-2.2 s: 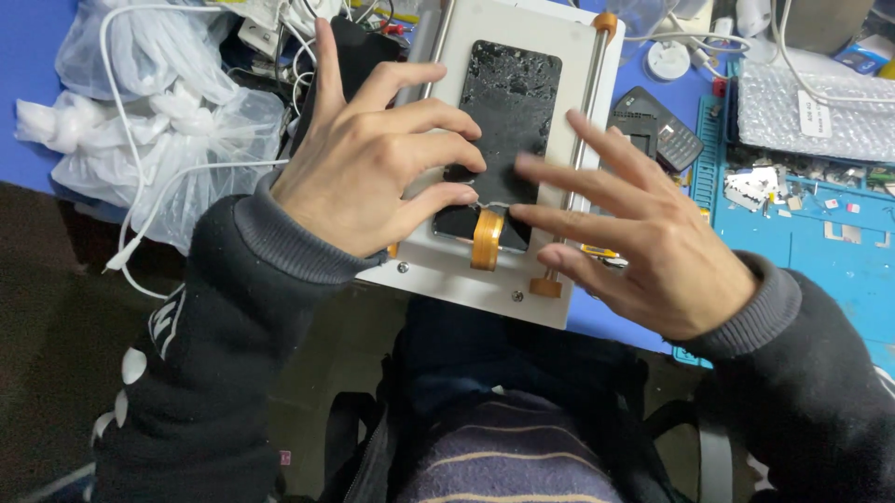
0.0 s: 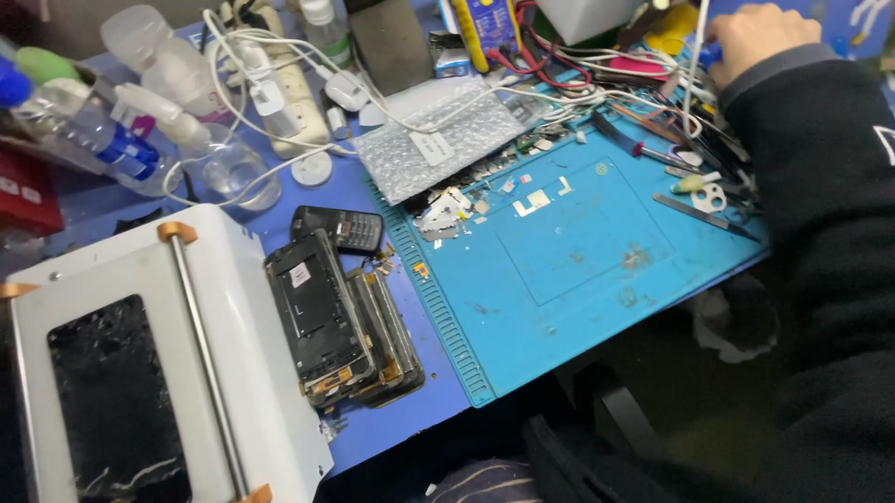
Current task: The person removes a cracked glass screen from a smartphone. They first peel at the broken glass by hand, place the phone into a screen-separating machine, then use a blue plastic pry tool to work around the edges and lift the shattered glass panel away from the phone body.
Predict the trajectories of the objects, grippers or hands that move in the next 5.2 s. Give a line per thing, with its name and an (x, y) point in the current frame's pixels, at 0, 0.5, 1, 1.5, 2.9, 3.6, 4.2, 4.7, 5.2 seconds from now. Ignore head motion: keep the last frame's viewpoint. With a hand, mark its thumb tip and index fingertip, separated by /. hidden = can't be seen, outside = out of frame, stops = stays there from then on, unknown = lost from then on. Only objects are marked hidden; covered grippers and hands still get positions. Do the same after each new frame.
blue plastic pry tool: (710, 54) (624, 184) (465, 422) outside outside outside outside outside (137, 362)

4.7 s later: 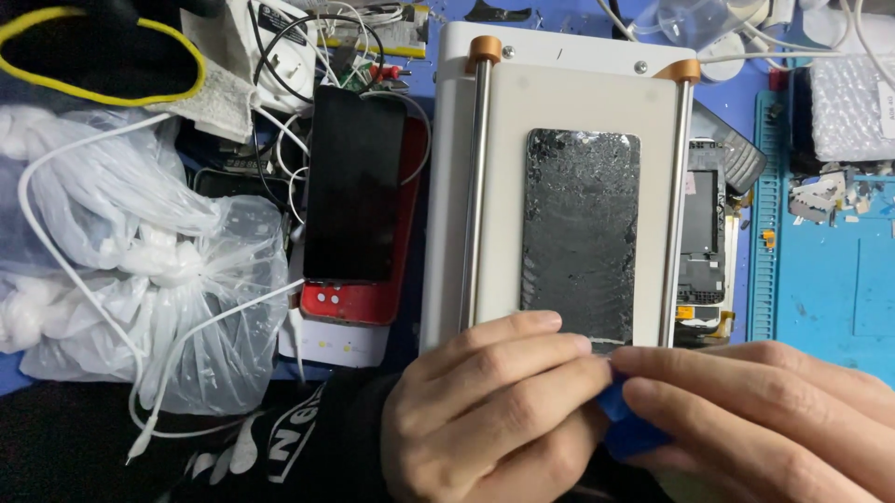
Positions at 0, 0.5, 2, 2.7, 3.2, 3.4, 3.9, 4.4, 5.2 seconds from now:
blue plastic pry tool: (626, 421) (700, 150) (638, 103) (602, 126) (596, 150) (628, 98) (577, 124) (622, 123) (580, 115)
left hand: (598, 406)/(584, 408) (605, 407)/(575, 346) (586, 337)/(526, 162) (590, 315)/(528, 123) (541, 281)/(440, 129) (563, 297)/(524, 175) (565, 302)/(537, 210) (562, 346)/(539, 233) (564, 340)/(539, 234)
right hand: (632, 448)/(628, 365) (723, 159)/(697, 129) (656, 132)/(634, 72) (624, 136)/(596, 109) (620, 143)/(599, 122) (635, 133)/(625, 82) (630, 127)/(579, 114) (644, 134)/(611, 127) (625, 138)/(586, 118)

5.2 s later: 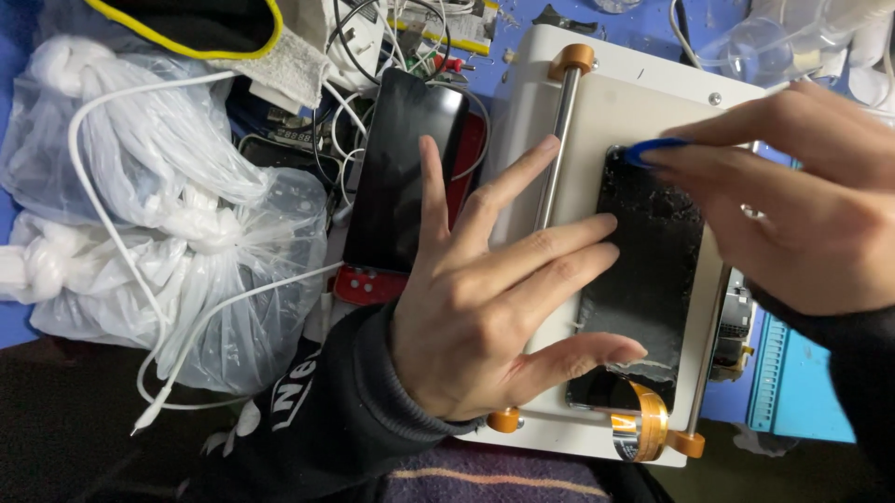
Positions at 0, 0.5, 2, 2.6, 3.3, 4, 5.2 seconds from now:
blue plastic pry tool: (652, 151) (686, 157) (651, 144) (649, 141) (651, 153) (631, 168) (790, 125)
left hand: (631, 372)/(599, 262) (626, 373)/(593, 272) (634, 372)/(598, 265) (634, 372)/(598, 272) (628, 376)/(594, 275) (632, 382)/(597, 271) (682, 433)/(626, 282)
right hand: (692, 179)/(661, 155) (701, 185)/(672, 168) (696, 172)/(673, 150) (689, 161)/(679, 141) (689, 158)/(661, 152) (684, 155)/(654, 156) (808, 141)/(810, 121)

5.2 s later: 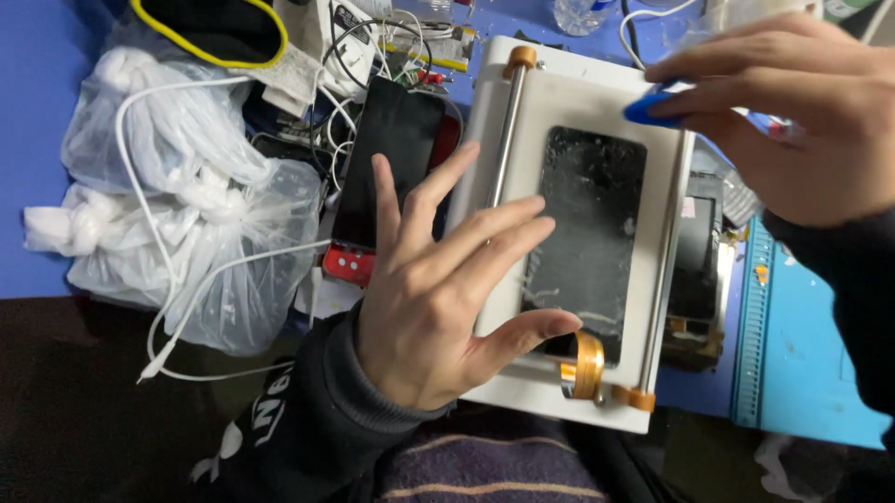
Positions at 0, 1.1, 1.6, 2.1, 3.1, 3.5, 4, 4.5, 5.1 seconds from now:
blue plastic pry tool: (653, 109) (569, 117) (573, 129) (566, 122) (563, 134) (568, 124) (575, 143) (572, 162) (575, 131)
left hand: (572, 337)/(541, 235) (606, 353)/(542, 221) (604, 348)/(544, 226) (600, 333)/(542, 237) (591, 335)/(537, 244) (591, 335)/(539, 244) (591, 334)/(539, 249) (592, 337)/(542, 253) (593, 338)/(542, 257)
right hand: (671, 121)/(662, 103) (601, 119)/(575, 114) (604, 129)/(581, 114) (611, 133)/(567, 122) (591, 119)/(566, 117) (603, 132)/(570, 133) (607, 120)/(583, 123) (610, 131)/(584, 136) (615, 127)/(583, 143)

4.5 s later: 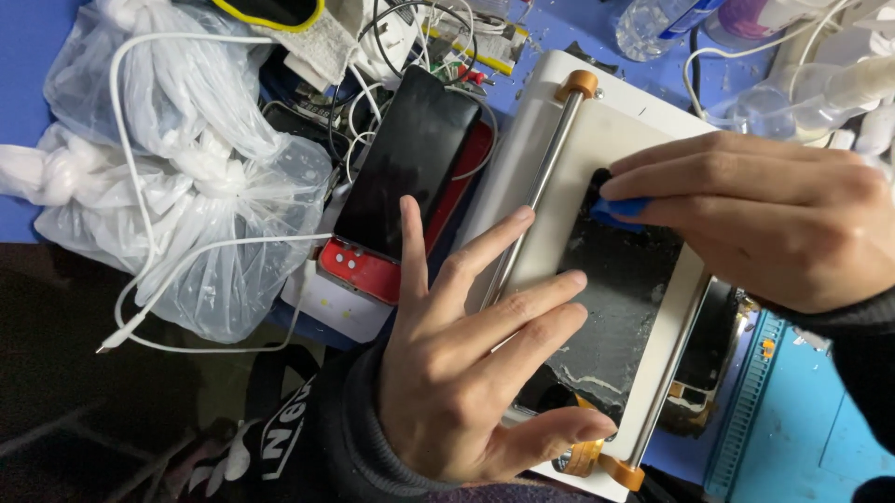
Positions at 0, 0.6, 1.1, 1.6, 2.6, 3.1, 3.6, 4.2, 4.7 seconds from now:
blue plastic pry tool: (618, 212) (631, 178) (632, 187) (623, 211) (627, 201) (653, 197) (682, 204) (651, 222) (648, 186)
left hand: (609, 439)/(564, 313) (610, 441)/(563, 318) (608, 439)/(560, 319) (604, 440)/(559, 319) (615, 445)/(563, 318) (578, 445)/(553, 316) (577, 438)/(558, 326) (627, 418)/(581, 310) (610, 421)/(557, 309)
right hand: (671, 186)/(640, 186) (679, 183)/(637, 195) (671, 185)/(644, 187) (664, 184)/(642, 179) (682, 195)/(645, 192) (692, 227)/(666, 213) (700, 248)/(680, 231) (722, 221)/(684, 216) (687, 197)/(660, 192)

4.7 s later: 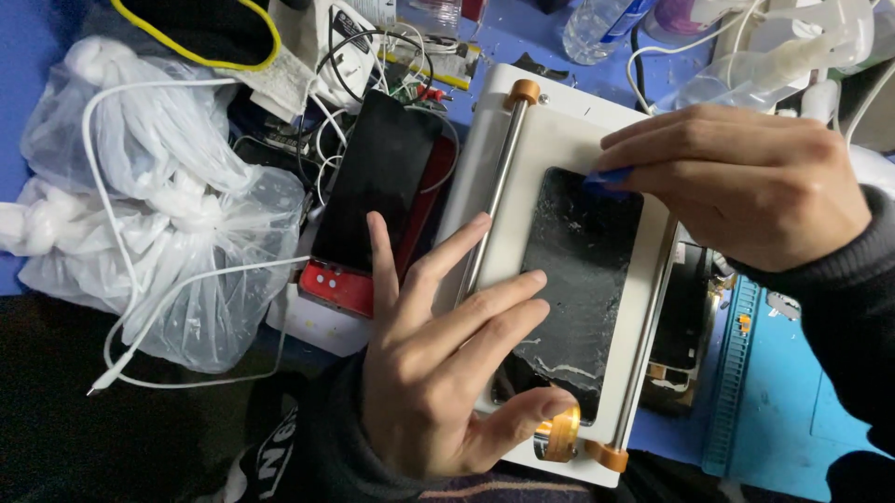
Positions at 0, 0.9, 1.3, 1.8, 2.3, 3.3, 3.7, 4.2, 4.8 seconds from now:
blue plastic pry tool: (607, 182) (604, 190) (596, 205) (610, 194) (607, 182) (612, 192) (595, 204) (605, 195) (583, 214)
left hand: (585, 400)/(534, 304) (570, 401)/(530, 310) (564, 403)/(529, 312) (567, 400)/(529, 313) (567, 405)/(528, 311) (565, 409)/(528, 318) (565, 409)/(528, 315) (567, 413)/(531, 316) (572, 412)/(531, 316)
right hand: (643, 188)/(618, 186) (636, 184)/(614, 183) (635, 183)/(610, 184) (638, 190)/(621, 186) (642, 177)/(617, 178) (642, 190)/(616, 186) (631, 200)/(606, 190) (653, 194)/(623, 189) (635, 210)/(605, 204)

